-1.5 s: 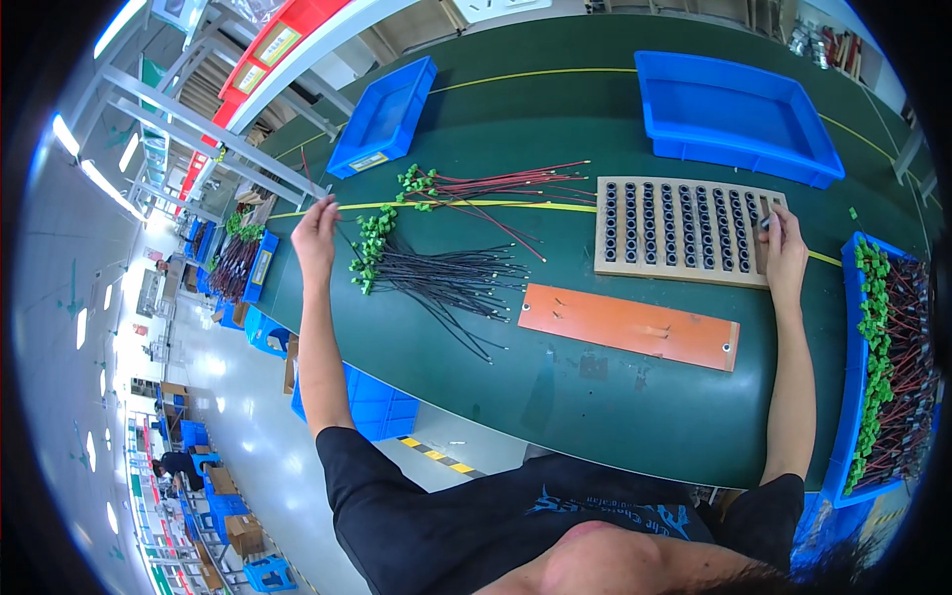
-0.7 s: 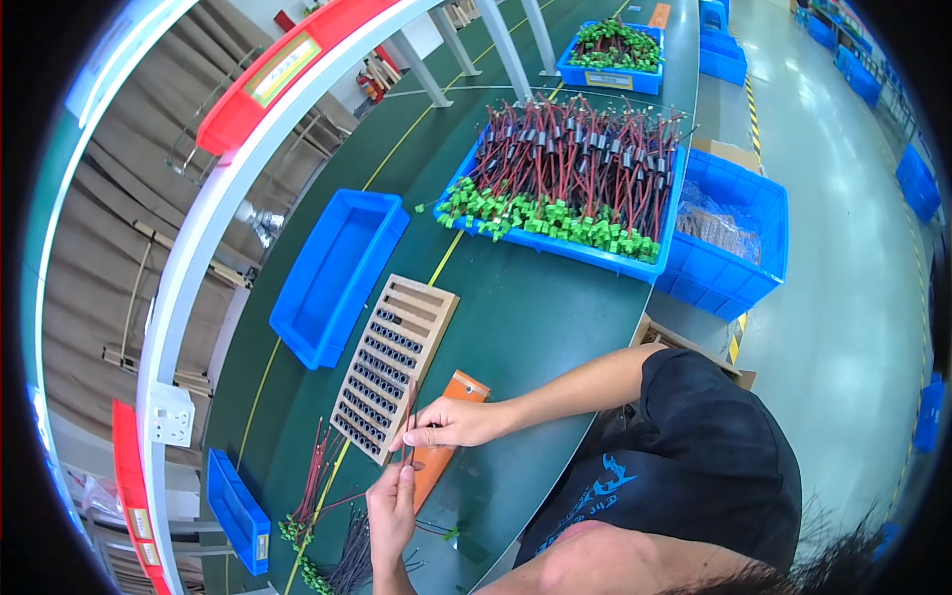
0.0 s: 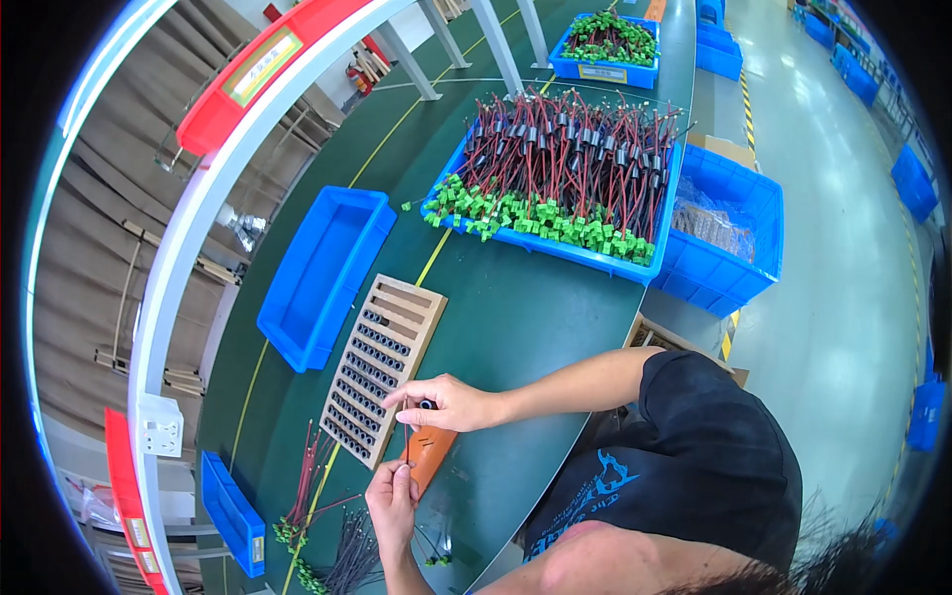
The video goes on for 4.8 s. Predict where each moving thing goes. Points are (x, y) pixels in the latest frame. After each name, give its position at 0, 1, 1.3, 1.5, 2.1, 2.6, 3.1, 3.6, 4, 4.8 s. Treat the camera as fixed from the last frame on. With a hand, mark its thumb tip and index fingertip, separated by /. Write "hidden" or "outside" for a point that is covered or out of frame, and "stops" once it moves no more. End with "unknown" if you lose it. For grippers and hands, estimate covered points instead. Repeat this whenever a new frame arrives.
red and black wire pair with green connectors: (406, 458) (431, 448) (438, 444) (437, 443) (437, 450) (434, 425) (420, 445) stops
dark ferrite ring: (425, 406) (428, 392) (428, 391) (428, 393) (432, 436) (425, 467) (410, 469) stops
left hand: (403, 466)/(413, 467) (436, 453)/(447, 452) (446, 452)/(455, 451) (446, 451)/(454, 451) (446, 456)/(455, 456) (437, 482)/(449, 484) (403, 522)/(391, 506) (393, 516)/(389, 505) (389, 509)/(388, 500) (407, 521)/(393, 514)
right hand: (402, 420)/(381, 392) (418, 376)/(420, 388) (419, 369)/(425, 381) (419, 370)/(426, 383) (421, 415)/(414, 433) (416, 450)/(409, 462) (405, 467)/(398, 474) (402, 459)/(397, 465) (402, 463)/(399, 469) (406, 464)/(405, 468)

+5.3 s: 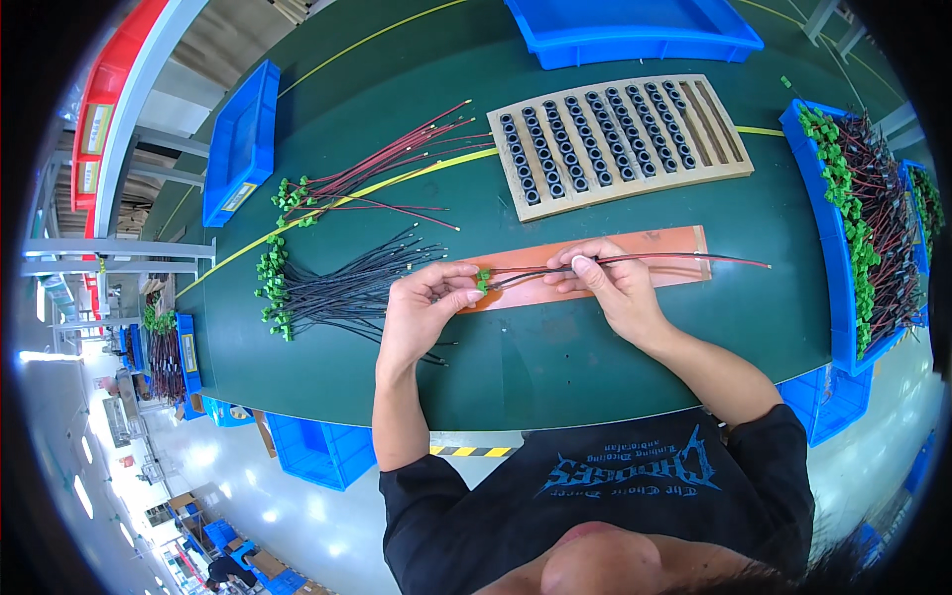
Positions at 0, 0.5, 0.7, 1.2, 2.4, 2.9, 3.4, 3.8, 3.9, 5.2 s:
red and black wire pair with green connectors: (610, 260) (610, 261) (610, 261) (598, 261) (519, 247) (556, 238) (570, 249) (590, 242) (589, 242) (602, 264)
dark ferrite ring: (574, 266) (576, 267) (577, 266) (576, 264) (548, 267) (563, 269) (554, 237) (611, 239) (610, 239) (611, 252)
left hand: (476, 292)/(475, 272) (474, 289)/(478, 276) (474, 291)/(474, 271) (482, 297)/(481, 284) (469, 246)/(481, 215) (526, 237)/(528, 228) (554, 238)/(551, 222) (577, 247)/(571, 236) (578, 248)/(572, 239) (594, 270)/(592, 270)
right hand: (579, 259)/(562, 259) (577, 261)/(561, 261) (577, 263)/(560, 259) (576, 261)/(563, 250) (531, 278)/(544, 267) (547, 280)/(546, 266) (596, 271)/(594, 250) (624, 235)/(624, 223) (625, 235)/(627, 223) (623, 245)/(631, 238)

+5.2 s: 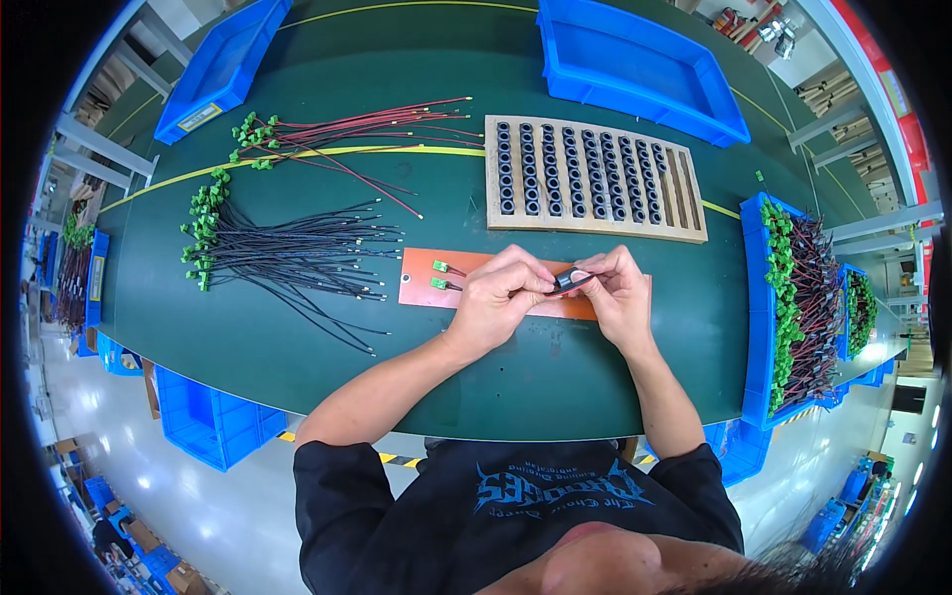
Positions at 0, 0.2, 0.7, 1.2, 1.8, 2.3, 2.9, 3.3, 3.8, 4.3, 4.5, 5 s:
dark ferrite ring: (565, 280) (562, 282) (558, 281) (549, 293) (566, 290) (568, 291) (553, 292) (547, 296) (547, 290) stops
left hand: (545, 292)/(544, 292) (551, 292)/(542, 295) (546, 291)/(535, 291) (563, 295)/(566, 278) (565, 287)/(567, 286) (567, 288)/(568, 290) (533, 295)/(544, 280) (543, 307)/(546, 297) (546, 305)/(540, 295) (547, 300)/(547, 283) (543, 297)/(548, 280) (549, 299)/(558, 284)
right hand: (577, 275)/(586, 271) (573, 280)/(582, 270) (575, 275)/(574, 269) (630, 264)/(625, 265) (601, 276)/(593, 273) (597, 275)/(587, 281) (589, 278)/(587, 279) (590, 290)/(598, 294) (597, 288)/(608, 292) (605, 286)/(613, 291) stops

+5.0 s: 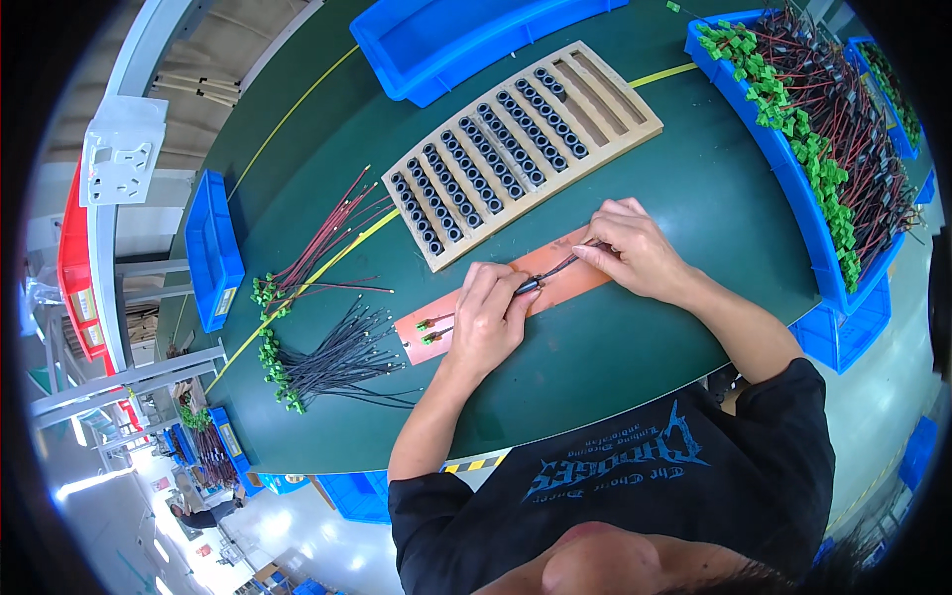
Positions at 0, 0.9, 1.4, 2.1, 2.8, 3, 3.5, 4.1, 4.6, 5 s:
red and black wire pair with green connectors: (530, 283) (556, 268) (533, 280) (532, 282) (528, 289) (529, 293) (507, 294) (484, 311) (511, 314) (514, 308)
dark ferrite ring: (527, 284) (529, 282) (530, 282) (530, 284) (532, 286) (534, 291) (512, 291) (491, 315) (515, 322) (519, 313)
left hand: (531, 293)/(527, 278) (570, 259)/(570, 263) (536, 300)/(525, 272) (533, 293)/(525, 272) (538, 296)/(528, 276) (538, 300)/(528, 280) (525, 302)/(506, 286) (499, 326)/(505, 298) (503, 331)/(542, 299) (510, 317)/(541, 294)
right hand: (582, 252)/(594, 251) (580, 251)/(594, 251) (585, 235)/(600, 237) (583, 240)/(596, 239) (548, 278)/(564, 285) (551, 284)/(560, 284) (535, 231)/(530, 244) (484, 233)/(457, 256) (486, 209)/(475, 239) (484, 223)/(477, 246)

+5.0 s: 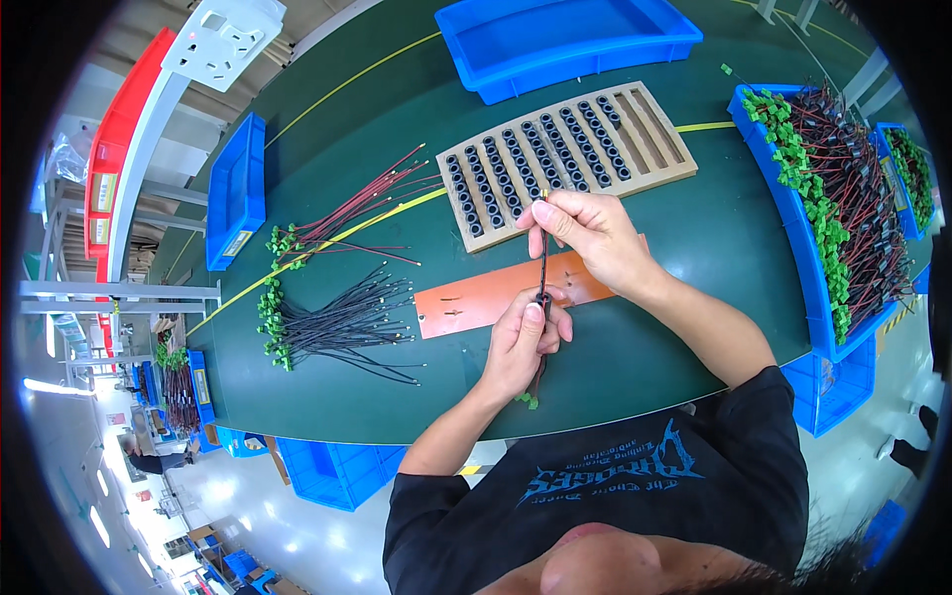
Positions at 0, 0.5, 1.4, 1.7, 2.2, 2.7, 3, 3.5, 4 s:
red and black wire pair with green connectors: (541, 295) (538, 295) (880, 219) hidden hidden hidden hidden hidden hidden
red and black wire pair with green connectors: hidden hidden hidden hidden (368, 252) (349, 251) (342, 255) (279, 282) (317, 305)
left hand: (534, 304)/(563, 292) (525, 305)/(560, 297) (551, 344)/(554, 335) (586, 365)/(585, 352) (595, 371)/(597, 361) (386, 272)/(390, 260) (378, 258)/(382, 249) (284, 299)/(287, 281) (339, 315)/(340, 307)
right hand: (538, 208)/(523, 229) (533, 245)/(535, 257) (892, 189)/(890, 210) (816, 152)/(817, 145) (624, 119)/(630, 110) stops

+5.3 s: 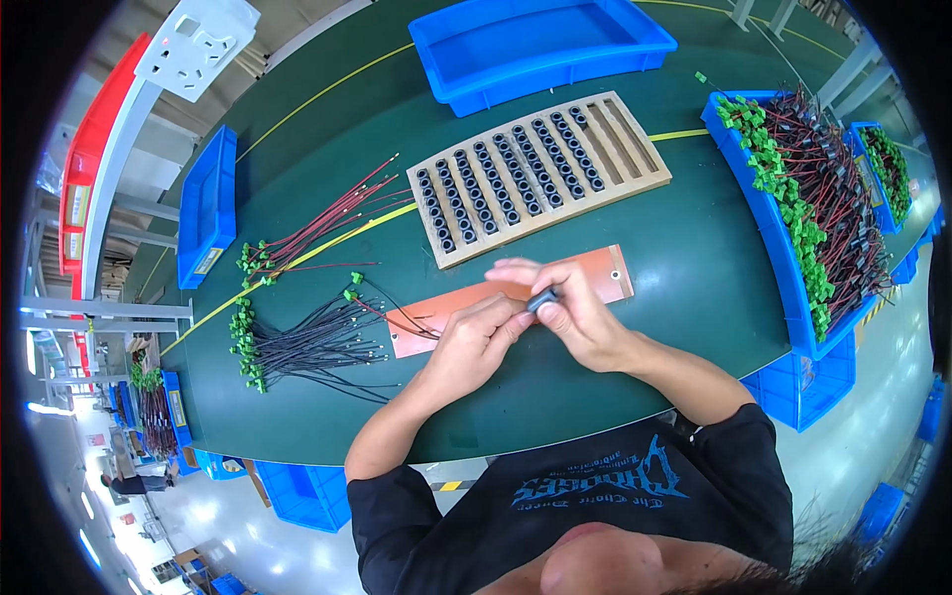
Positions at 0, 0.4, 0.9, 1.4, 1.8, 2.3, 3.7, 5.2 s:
red and black wire pair with green connectors: (440, 336) (432, 333) (438, 338) (503, 289) (508, 296) (508, 310) (509, 302) (425, 270)
dark ferrite ring: (541, 300) (554, 264) (522, 308) (608, 213) (496, 305) (478, 322) (478, 312) (463, 300)
left hand: (523, 319)/(524, 314) (511, 304)/(514, 301) (523, 334)/(495, 251) (470, 308)/(473, 301) (478, 326)/(481, 316) (418, 346)/(423, 322) (419, 348)/(412, 333) (429, 305)/(442, 271)
right hand: (542, 307)/(539, 285) (561, 269)/(548, 252) (533, 308)/(515, 282) (625, 210)/(603, 192) (510, 297)/(495, 290) (486, 320)/(471, 314) (491, 309)/(478, 305) (462, 313)/(471, 311)

